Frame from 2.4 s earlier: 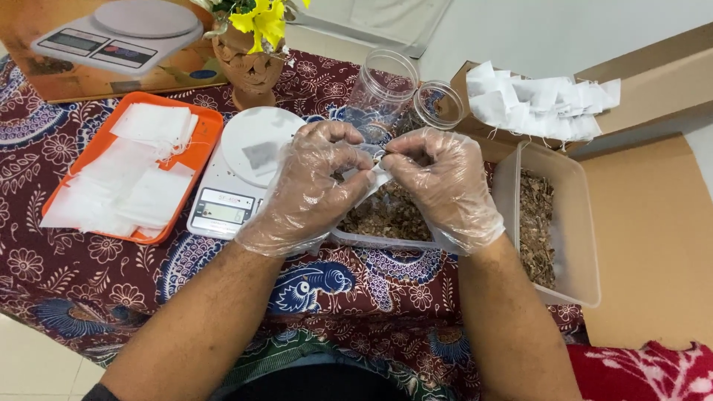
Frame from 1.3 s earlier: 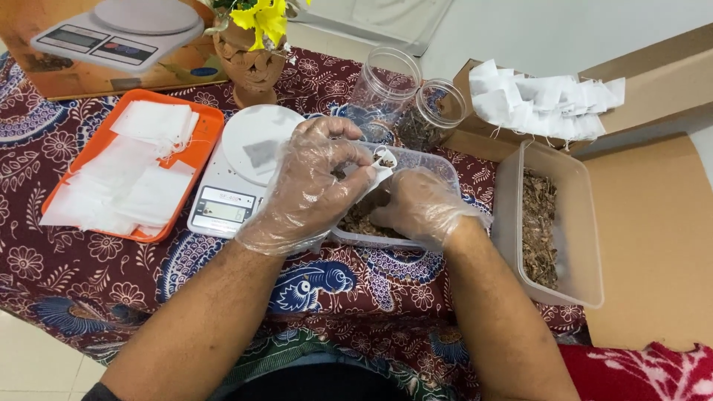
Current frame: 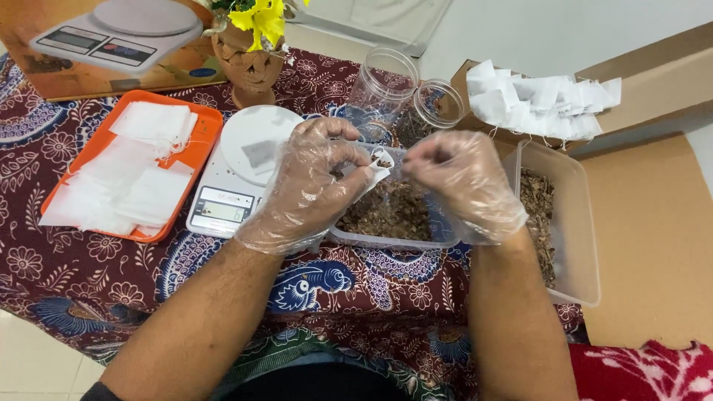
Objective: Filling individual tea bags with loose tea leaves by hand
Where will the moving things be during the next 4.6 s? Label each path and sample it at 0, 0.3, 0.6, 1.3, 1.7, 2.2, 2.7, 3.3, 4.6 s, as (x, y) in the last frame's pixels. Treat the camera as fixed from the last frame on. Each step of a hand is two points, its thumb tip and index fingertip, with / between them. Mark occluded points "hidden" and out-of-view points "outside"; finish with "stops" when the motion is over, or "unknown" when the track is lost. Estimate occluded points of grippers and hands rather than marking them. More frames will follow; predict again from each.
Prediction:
white tea bag: (377, 172) (378, 180) (377, 182) (377, 179) (379, 193) (376, 183) (376, 186) (372, 188) (382, 174)
left hand: (363, 171)/(365, 172) (372, 170)/(368, 173) (372, 168)/(369, 172) (372, 164)/(371, 160) (372, 162)/(377, 159) (367, 156)/(369, 162) (369, 163)/(367, 166) (370, 164)/(369, 173) (366, 163)/(366, 162)
right hand: (397, 163)/(398, 166) (388, 155)/(393, 149) (390, 158)/(389, 149) (391, 169)/(381, 161) (390, 177)/(378, 174) (382, 181)/(372, 172) (384, 185)/(374, 176) (376, 181)/(366, 174) (403, 163)/(389, 158)

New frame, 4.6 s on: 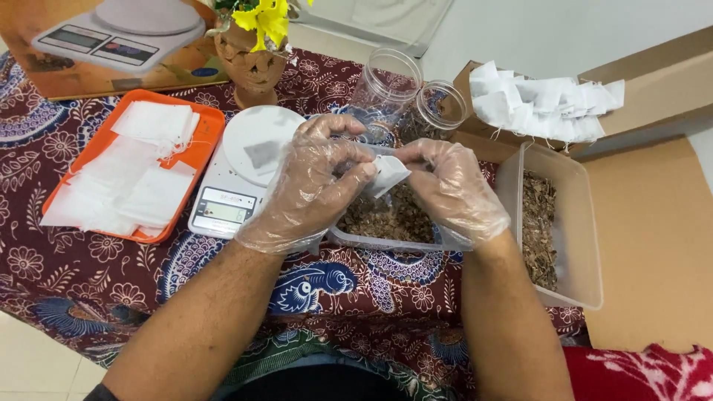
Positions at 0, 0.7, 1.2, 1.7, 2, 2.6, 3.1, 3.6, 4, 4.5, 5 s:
white tea bag: (387, 175) (387, 173) (386, 173) (388, 177) (385, 181) (388, 177) (385, 171) (306, 93) (265, 109) (261, 125) (257, 140)
left hand: (372, 165)/(371, 163) (371, 164)/(371, 160) (369, 164)/(369, 162) (374, 168)/(370, 172) (375, 170)/(372, 173) (373, 166)/(370, 166) (379, 167)/(372, 166) (303, 96)/(300, 106) (265, 119)/(255, 130) (294, 147)/(271, 139) (146, 100)/(134, 105)
right hand: (408, 165)/(394, 159) (360, 222)/(372, 189) (377, 208)/(384, 210) (404, 169)/(405, 173) (392, 169)/(393, 173) (408, 167)/(405, 158) (400, 167)/(401, 169) (403, 203)/(400, 195) (396, 217)/(399, 213) (394, 226)/(399, 218) (392, 225)/(394, 221)

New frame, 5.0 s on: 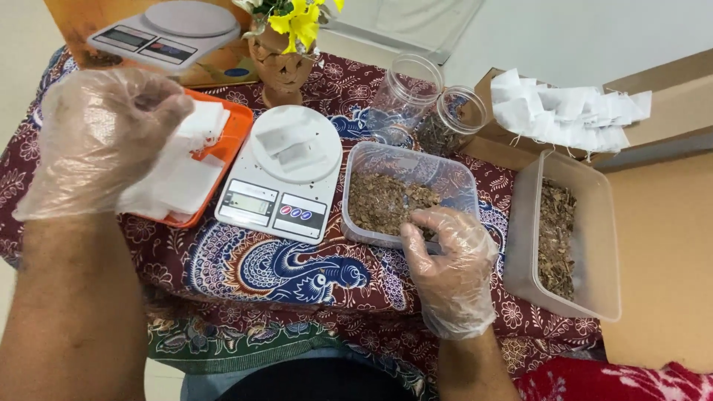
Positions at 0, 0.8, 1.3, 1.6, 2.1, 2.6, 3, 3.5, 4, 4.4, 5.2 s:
white tea bag: (187, 183) (197, 186) (197, 190) (191, 137) (308, 155) (409, 191) (413, 190) (423, 203) (415, 200) (408, 200) (405, 203)
left hand: (188, 96)/(176, 100) (176, 184)/(211, 158) (194, 161)/(187, 162) (185, 104)/(181, 113) (281, 132)/(287, 152) (371, 187)/(375, 180) (441, 230)/(422, 178) (415, 217)/(397, 240) (420, 218)/(403, 237) (414, 216)/(398, 241) (397, 212)/(398, 238)
right hand: (409, 221)/(411, 217) (404, 223)/(408, 219) (406, 224)/(410, 220) (407, 226)/(411, 220) (408, 231)/(415, 218) (428, 220)/(418, 221) (430, 207)/(427, 224) (416, 221)/(414, 219) (400, 223)/(407, 218) (397, 221)/(397, 220) (400, 231)/(406, 232)

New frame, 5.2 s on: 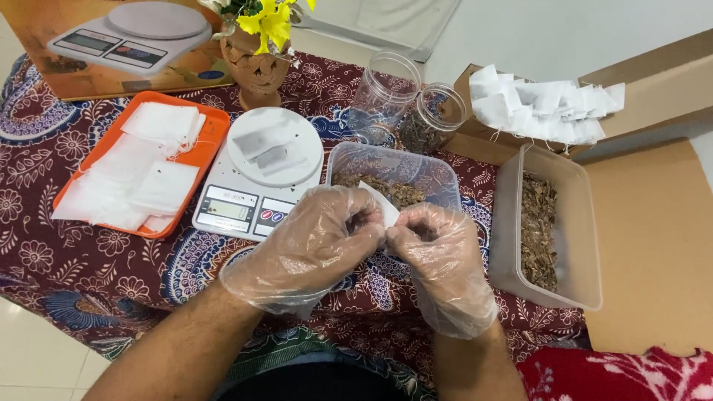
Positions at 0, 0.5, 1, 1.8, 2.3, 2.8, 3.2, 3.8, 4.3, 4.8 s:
white tea bag: (381, 204) (389, 208) (390, 209) (395, 180) (382, 174) (380, 169) (380, 181) (372, 169) stops
left hand: (375, 213)/(376, 240) (368, 201)/(373, 226) (371, 191)/(368, 207) (387, 161)/(391, 172) (377, 160)/(398, 140) (382, 174)/(399, 157) (382, 180)/(378, 171) (362, 161)/(361, 163) (362, 167)/(368, 166) (365, 161)/(363, 161)
right hand: (380, 232)/(386, 232) (384, 234)/(388, 234) (404, 211)/(395, 214) (386, 187)/(387, 194) (374, 190)/(372, 182) (378, 176)/(369, 164) (386, 183)/(379, 171) (352, 218)/(376, 209) (342, 220)/(353, 198) (381, 193)/(383, 195)

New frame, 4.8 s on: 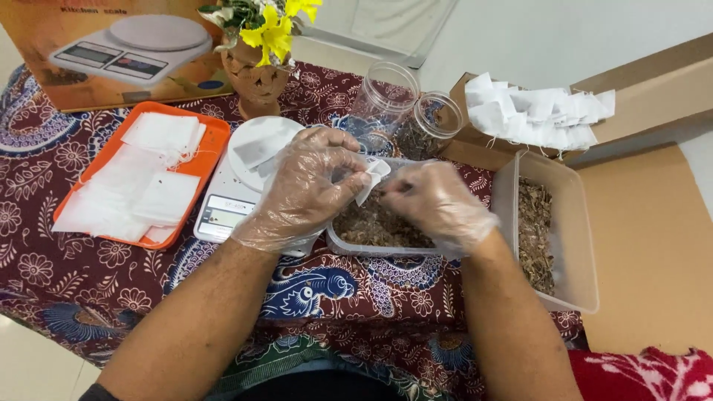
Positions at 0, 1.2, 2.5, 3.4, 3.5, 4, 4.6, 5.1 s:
left hand: (366, 170)/(364, 170) (378, 168)/(370, 166) (369, 175)/(369, 173) (374, 171)/(370, 171) (374, 175)/(368, 170) (375, 177)/(368, 176) (370, 165)/(366, 155) (368, 171)/(363, 170)
right hand: (382, 201)/(383, 202) (383, 164)/(389, 158) (353, 221)/(365, 215) (390, 169)/(390, 170) (387, 164)/(389, 166) (376, 171)/(381, 162) (373, 189)/(383, 184) (337, 237)/(352, 214)

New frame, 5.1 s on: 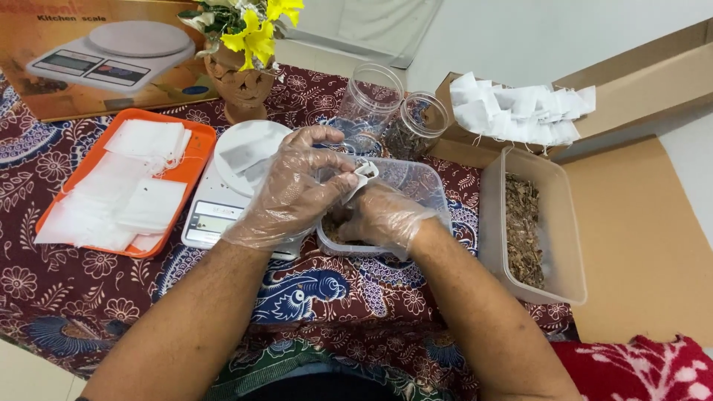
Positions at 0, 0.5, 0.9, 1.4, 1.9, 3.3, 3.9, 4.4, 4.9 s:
right hand: (326, 239)/(340, 216) (351, 234)/(366, 224) (387, 192)/(381, 194) (365, 173)/(363, 171) (383, 165)/(377, 162) (392, 177)/(377, 170) (368, 184)/(362, 185) (364, 183)/(358, 191) (378, 173)/(369, 162)

